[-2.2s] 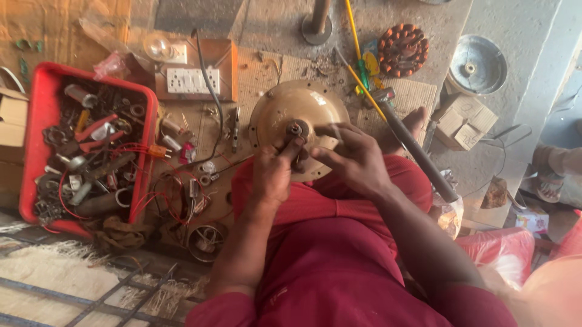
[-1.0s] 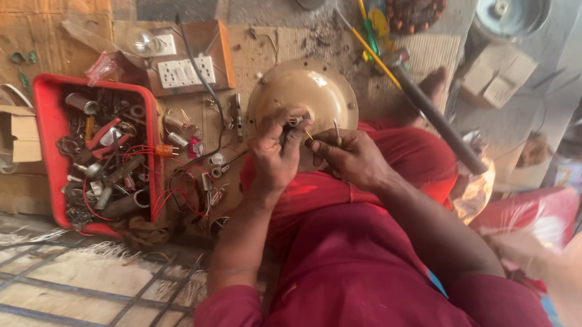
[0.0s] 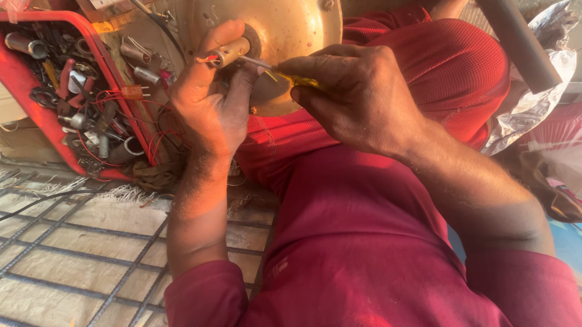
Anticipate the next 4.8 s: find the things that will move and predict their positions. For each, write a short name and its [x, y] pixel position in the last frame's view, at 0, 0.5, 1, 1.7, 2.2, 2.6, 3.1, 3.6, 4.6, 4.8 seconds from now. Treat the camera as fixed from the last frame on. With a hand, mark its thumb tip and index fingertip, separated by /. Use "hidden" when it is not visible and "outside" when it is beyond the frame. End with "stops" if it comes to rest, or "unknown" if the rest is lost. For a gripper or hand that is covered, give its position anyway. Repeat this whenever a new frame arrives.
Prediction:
yellow-handled screwdriver: [293, 78] [289, 82] [280, 85] [284, 74] [300, 76] [276, 80] [319, 53] [294, 64] [302, 49] [304, 50]
gold ceiling fan motor with wires: [262, 35] [268, 30] [268, 28] [270, 26] [271, 27] [266, 26] stops
left hand: [255, 63]/[239, 37] [243, 57]/[229, 32] [242, 58]/[224, 30] [244, 58]/[228, 26] [242, 60]/[232, 31] [239, 58]/[224, 28] [236, 69]/[224, 36] [237, 70]/[223, 38] [236, 74]/[232, 44] [233, 75]/[227, 45]
right hand: [301, 92]/[286, 65] [287, 90]/[278, 62] [301, 75]/[279, 79] [289, 87]/[281, 68] [284, 93]/[285, 58] [287, 91]/[278, 84] [325, 72]/[328, 43] [303, 71]/[302, 53] [311, 59]/[308, 36] [311, 58]/[311, 38]

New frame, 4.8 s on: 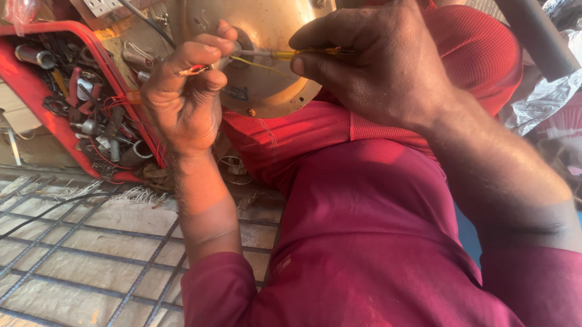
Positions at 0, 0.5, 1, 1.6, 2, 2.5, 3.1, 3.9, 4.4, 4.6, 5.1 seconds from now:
yellow-handled screwdriver: [289, 55] [281, 61] [285, 57] [279, 86] [280, 83] [286, 75] [270, 78] [278, 80] [270, 87] [284, 81] [279, 78]
gold ceiling fan motor with wires: [251, 36] [252, 38] [254, 38] [260, 37] [262, 35] [259, 38] [260, 39] [266, 34] [261, 37] stops
left hand: [223, 85]/[215, 56] [231, 90]/[196, 51] [227, 83]/[209, 48] [237, 82]/[215, 50] [241, 73]/[214, 44] [227, 84]/[213, 53] [233, 85]/[216, 53] [235, 85]/[220, 50] [232, 84]/[212, 51] [232, 89]/[215, 54] [227, 92]/[221, 60]
right hand: [297, 63]/[296, 43] [291, 65]/[292, 49] [292, 65]/[285, 52] [282, 103]/[277, 72] [292, 90]/[277, 83] [299, 89]/[288, 63] [283, 97]/[271, 67] [287, 101]/[281, 70] [278, 91]/[269, 101] [289, 94]/[282, 67] [289, 92]/[274, 68]

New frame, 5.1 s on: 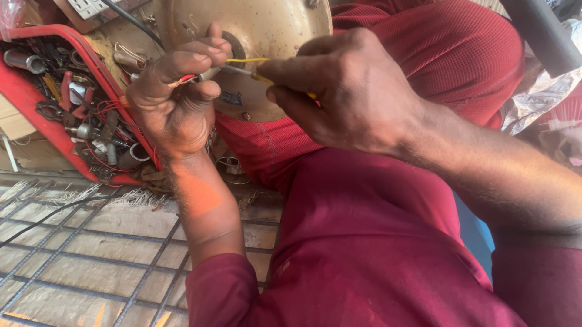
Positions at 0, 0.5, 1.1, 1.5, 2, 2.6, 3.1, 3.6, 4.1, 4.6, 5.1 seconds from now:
yellow-handled screwdriver: [266, 80] [263, 82] [262, 102] [263, 84] [265, 104] [258, 97] [268, 96] [270, 107] [270, 90] [266, 100] [269, 96]
left hand: [214, 97]/[205, 64] [213, 100]/[212, 68] [220, 94]/[197, 64] [226, 97]/[212, 61] [224, 94]/[202, 58] [217, 94]/[205, 60] [223, 95]/[210, 62] [230, 93]/[214, 60] [223, 98]/[216, 63] [229, 94]/[215, 57] [227, 94]/[215, 60]
right hand: [277, 93]/[260, 70] [277, 96]/[262, 72] [271, 89]/[255, 110] [280, 101]/[268, 75] [275, 87]/[267, 115] [269, 103]/[262, 117] [270, 111]/[269, 96] [287, 99]/[267, 117] [271, 112]/[272, 90] [277, 103]/[268, 118] [270, 109]/[276, 106]

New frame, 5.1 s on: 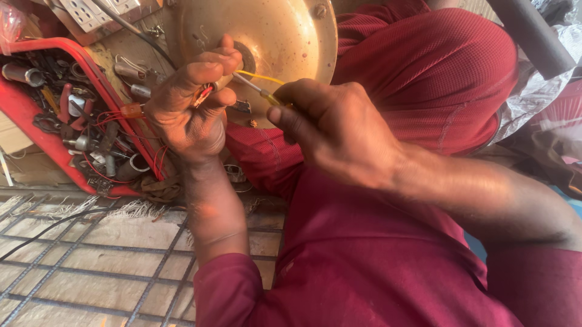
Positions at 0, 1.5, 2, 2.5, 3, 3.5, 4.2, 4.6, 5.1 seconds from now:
yellow-handled screwdriver: [272, 99] [279, 87] [272, 79] [272, 58] [276, 64] [268, 75] [264, 72] [284, 85] [276, 78]
gold ceiling fan motor with wires: [252, 50] [238, 51] [240, 52] [241, 52] [240, 54] [239, 56] [238, 56] [234, 58] [232, 58]
left hand: [232, 98]/[219, 66] [211, 102]/[199, 72] [211, 104]/[204, 73] [228, 99]/[192, 75] [226, 96]/[198, 75] [226, 99]/[196, 77] [222, 100]/[199, 77] [218, 98]/[196, 72] [221, 96]/[192, 79]
right hand: [274, 112]/[279, 109] [287, 100]/[280, 79] [279, 87]/[273, 67] [277, 63]/[271, 48] [289, 72]/[283, 54] [284, 87]/[277, 66] [293, 82]/[284, 70] [306, 99]/[290, 78] [288, 89]/[282, 68]

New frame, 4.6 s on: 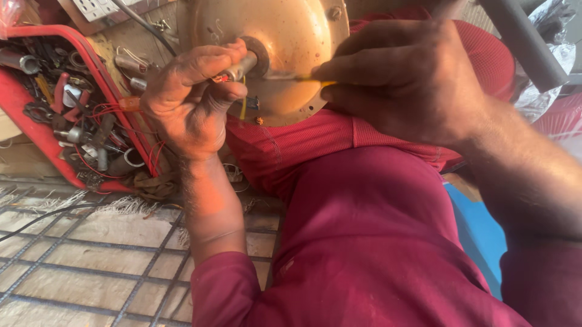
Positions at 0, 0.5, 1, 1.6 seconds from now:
yellow-handled screwdriver: [314, 79] [304, 72] [302, 71] [312, 67]
left hand: [242, 88]/[223, 59] [244, 86]/[217, 66] [246, 88]/[217, 70] [250, 90]/[228, 64]
right hand: [333, 95]/[322, 72] [314, 85]/[312, 63] [309, 82]/[308, 59] [324, 82]/[320, 56]

